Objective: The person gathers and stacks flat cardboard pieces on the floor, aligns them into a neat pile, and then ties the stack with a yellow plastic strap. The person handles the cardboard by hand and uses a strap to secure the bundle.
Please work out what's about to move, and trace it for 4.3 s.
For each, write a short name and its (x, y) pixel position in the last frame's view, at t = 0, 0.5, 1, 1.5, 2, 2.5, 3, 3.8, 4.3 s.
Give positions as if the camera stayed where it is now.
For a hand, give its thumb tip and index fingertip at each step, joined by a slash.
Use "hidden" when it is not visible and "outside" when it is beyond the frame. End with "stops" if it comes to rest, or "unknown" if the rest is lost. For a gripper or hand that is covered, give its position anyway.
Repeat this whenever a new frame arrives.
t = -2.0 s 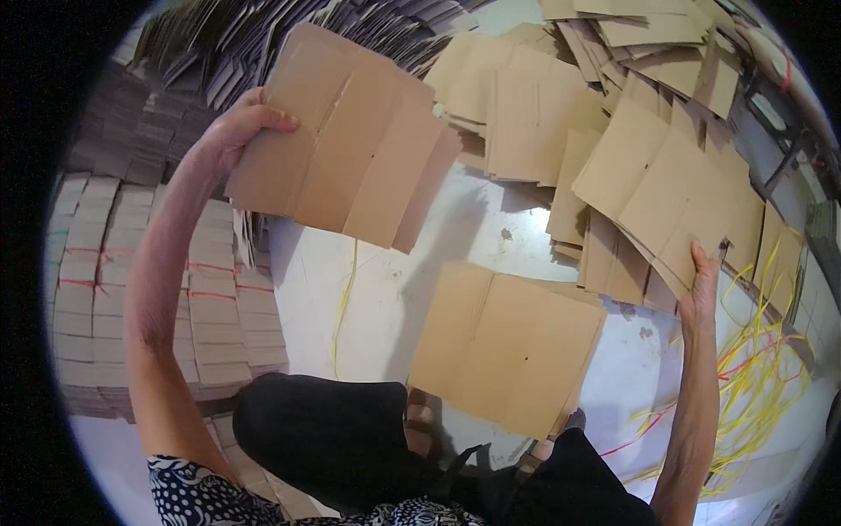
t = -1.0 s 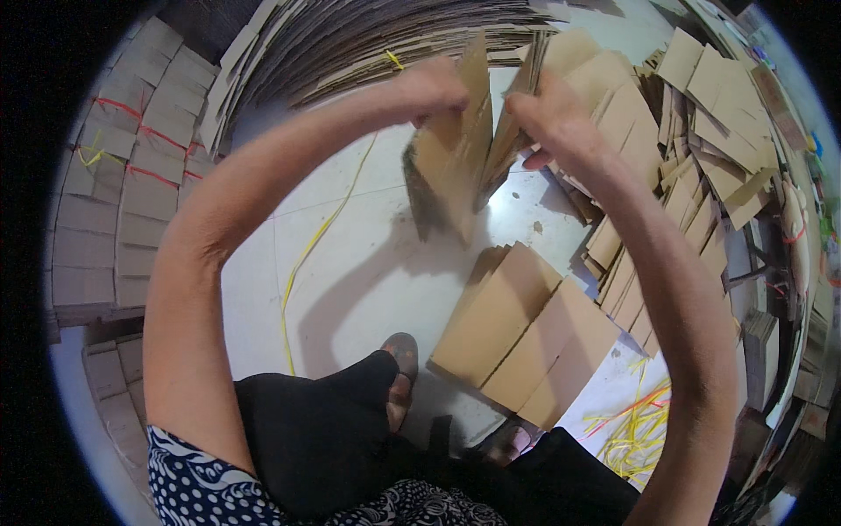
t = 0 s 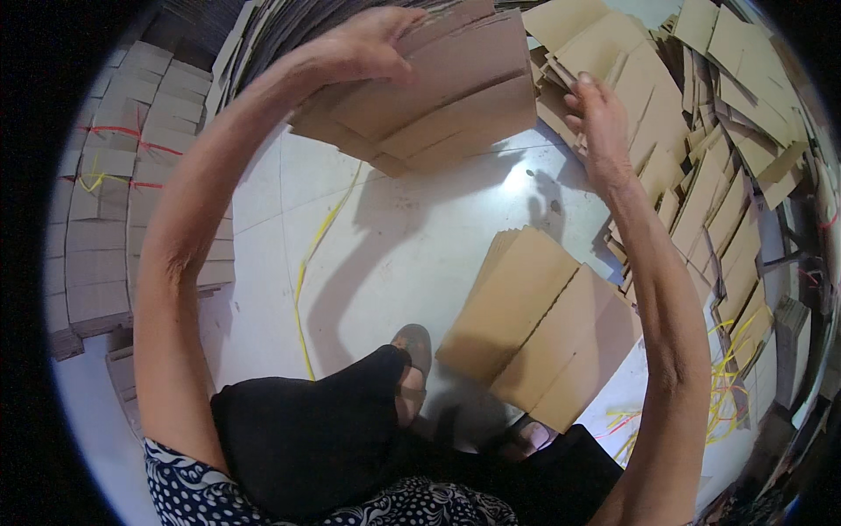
bundle of flat brown cardboard sheets: (427, 92) (456, 147) (436, 101) (424, 132) (469, 160) (458, 171) (503, 206) (569, 362) (548, 376)
left hand: (409, 77)/(428, 40) (441, 137)/(453, 87) (417, 99)/(422, 55) (401, 165)/(388, 119) (427, 198)/(424, 165) (427, 197)/(429, 170) (334, 89)/(344, 49) (538, 343)/(538, 303) (521, 375)/(525, 326)
right hand: (582, 77)/(573, 77) (568, 97)/(542, 106) (521, 69)/(520, 52) (482, 116)/(452, 54) (462, 89)/(463, 35) (487, 168)/(475, 119) unknown

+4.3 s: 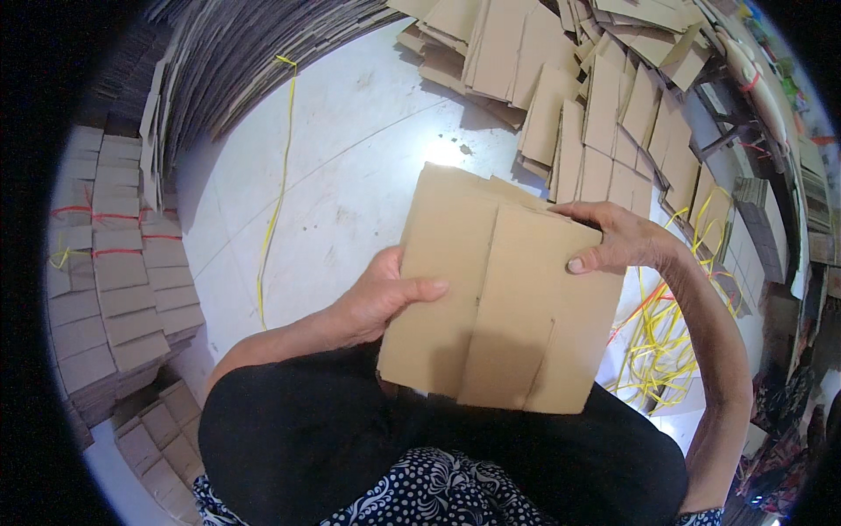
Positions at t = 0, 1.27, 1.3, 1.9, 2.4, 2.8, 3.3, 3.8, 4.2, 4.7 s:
bundle of flat brown cardboard sheets: (499, 296) (490, 263) (491, 263) (509, 260) stops
tangle of yellow plastic straps: (664, 329) (664, 329) (664, 329) (664, 329) (664, 329) (664, 329) (728, 279) (679, 357) (716, 312) (716, 312)
left hand: (452, 281)/(454, 248) (415, 248)/(394, 195) (408, 244)/(384, 192) (557, 86)/(544, 81) (566, 80)/(554, 78) (571, 85)/(562, 82) (574, 84)/(564, 84) (567, 79)/(562, 80) (558, 70)/(556, 69) (529, 64)/(526, 64)
right hand: (573, 272)/(551, 215) (602, 217)/(611, 188) (618, 217)/(623, 196) (610, 232)/(588, 225) (660, 204)/(646, 198) (655, 173)/(641, 171) (693, 250)/(696, 256) (680, 345)/(681, 348) (670, 278)/(671, 274) (698, 229)/(692, 226)

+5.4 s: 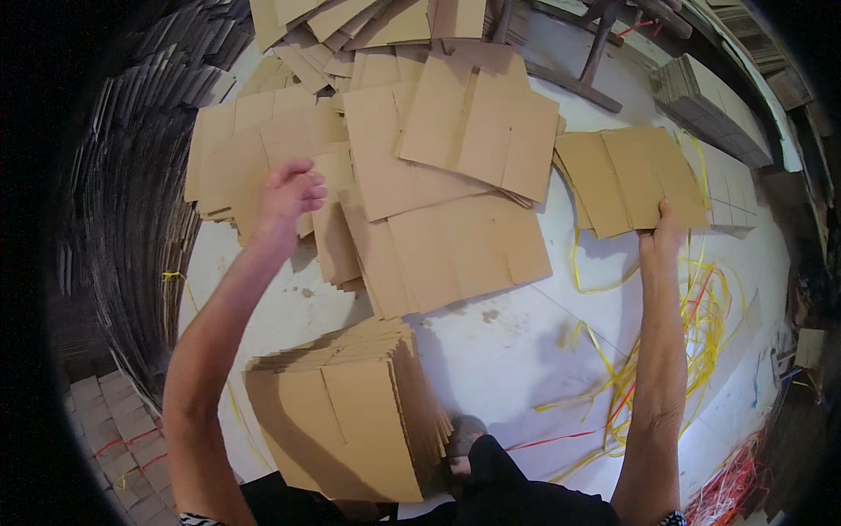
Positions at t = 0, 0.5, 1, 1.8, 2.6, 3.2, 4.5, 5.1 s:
thick bundle of brown cardboard sheets: (631, 180) (680, 181) (496, 136) (513, 110) (470, 169) (497, 140) (517, 194) (489, 194)
left hand: (318, 175)/(320, 163) (462, 169)/(469, 150) (409, 109)/(412, 114) (365, 130)/(366, 128) (380, 151)/(390, 146) (439, 189)/(448, 183) (398, 120)/(407, 131) (433, 177)/(435, 164)
right hand: (663, 196)/(670, 191) (708, 221)/(703, 209) (535, 164)/(531, 159) (553, 124)/(546, 121) (532, 191)/(531, 185) (554, 137)/(538, 135) (590, 199)/(582, 189) (589, 188)/(586, 190)

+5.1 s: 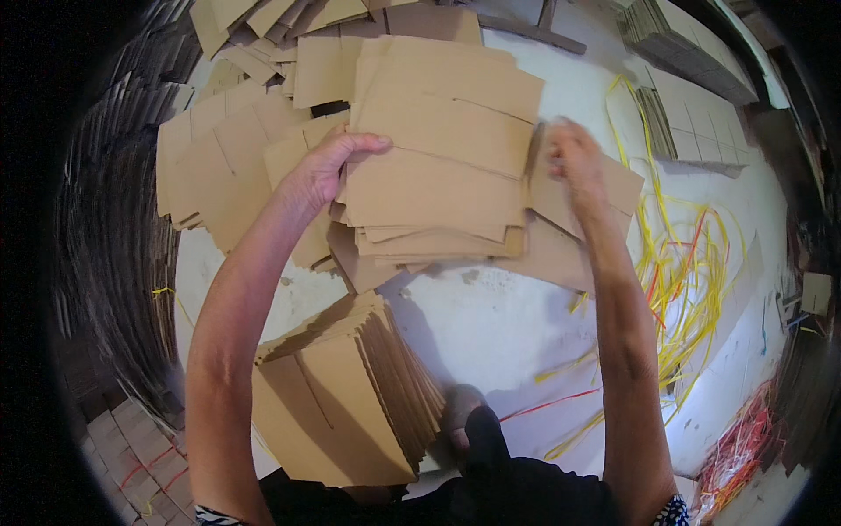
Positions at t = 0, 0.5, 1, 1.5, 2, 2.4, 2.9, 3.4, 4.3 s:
thick bundle of brown cardboard sheets: (440, 145) (421, 144) (481, 163) (571, 129) (623, 177) (564, 137) (533, 153) (771, 263) (580, 229)
flat brown cardboard sheet: (572, 217) (560, 212) (585, 245) (738, 151) hidden hidden hidden hidden hidden
left hand: (384, 140)/(389, 127) (364, 141)/(374, 137) (418, 152)/(432, 149) (445, 99)/(478, 95) (499, 111)/(524, 108) (396, 65)/(435, 56) (394, 110)/(408, 104) (678, 201)/(662, 132) (462, 112)/(451, 88)
right hand: (559, 129)/(557, 134) (612, 222)/(627, 222) (605, 199)/(592, 189) (736, 130)/(713, 112) (770, 130)/(740, 107) (736, 299)/(675, 275) (739, 263)/(745, 229) unknown

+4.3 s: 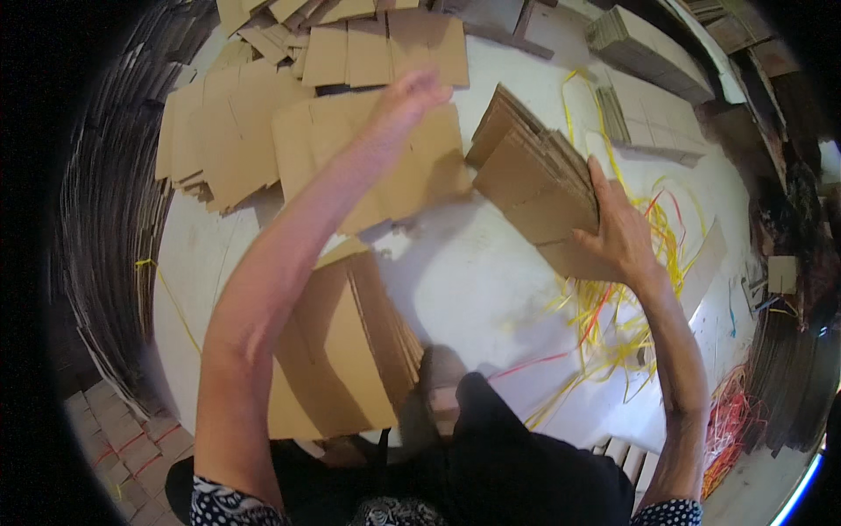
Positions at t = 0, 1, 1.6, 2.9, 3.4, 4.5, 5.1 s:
thick bundle of brown cardboard sheets: (541, 184) (562, 200) (571, 195) (561, 184) (561, 184) (577, 194) (572, 202)
left hand: (452, 82)/(442, 71) (548, 182)/(553, 116) (512, 181)/(538, 142) (549, 201)/(575, 175) (534, 210)/(558, 182) (522, 211)/(556, 182) (537, 196)/(580, 172)
right hand: (583, 228)/(596, 157) (574, 220)/(592, 148) (606, 202)/(620, 158) (595, 171)/(590, 139) (604, 162)/(602, 139) (649, 194)/(646, 162) (613, 213)/(607, 186)

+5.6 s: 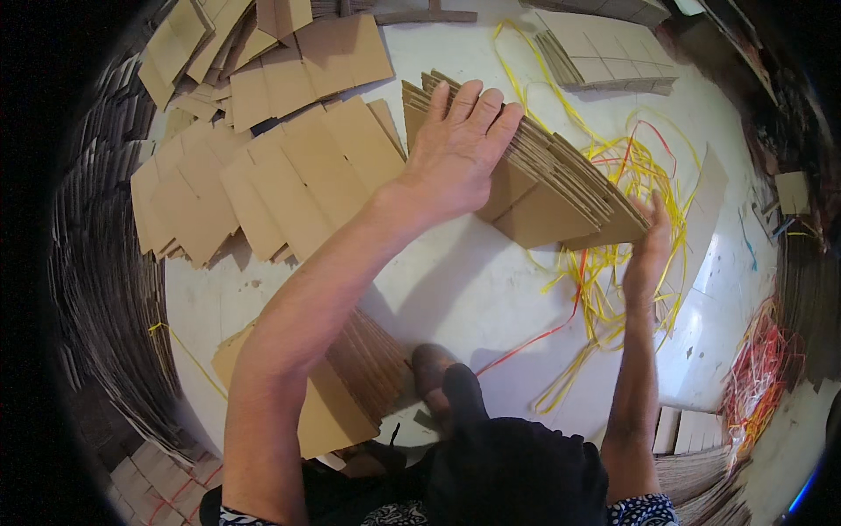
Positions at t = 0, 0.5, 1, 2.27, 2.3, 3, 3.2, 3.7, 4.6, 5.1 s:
thick bundle of brown cardboard sheets: (532, 171) (529, 176) (526, 179) (521, 161) (519, 160) (490, 146) (495, 137) (489, 126) (239, 386) (285, 355)
left hand: (476, 157)/(514, 109) (463, 169)/(518, 127) (452, 187)/(488, 152) (477, 135)/(495, 80) (476, 130)/(488, 70) (417, 53)/(449, 74) (406, 40)/(444, 62) (359, 19)/(404, 19) (170, 387)/(169, 350) (223, 362)/(228, 341)
right hand: (661, 221)/(652, 195) (640, 224)/(635, 197) (621, 218)/(618, 208) (556, 203)/(588, 176) (558, 205)/(588, 180) (556, 210)/(586, 187) (579, 206)/(603, 182) (614, 195)/(640, 169) (212, 294)/(231, 276) (254, 287)/(279, 249)

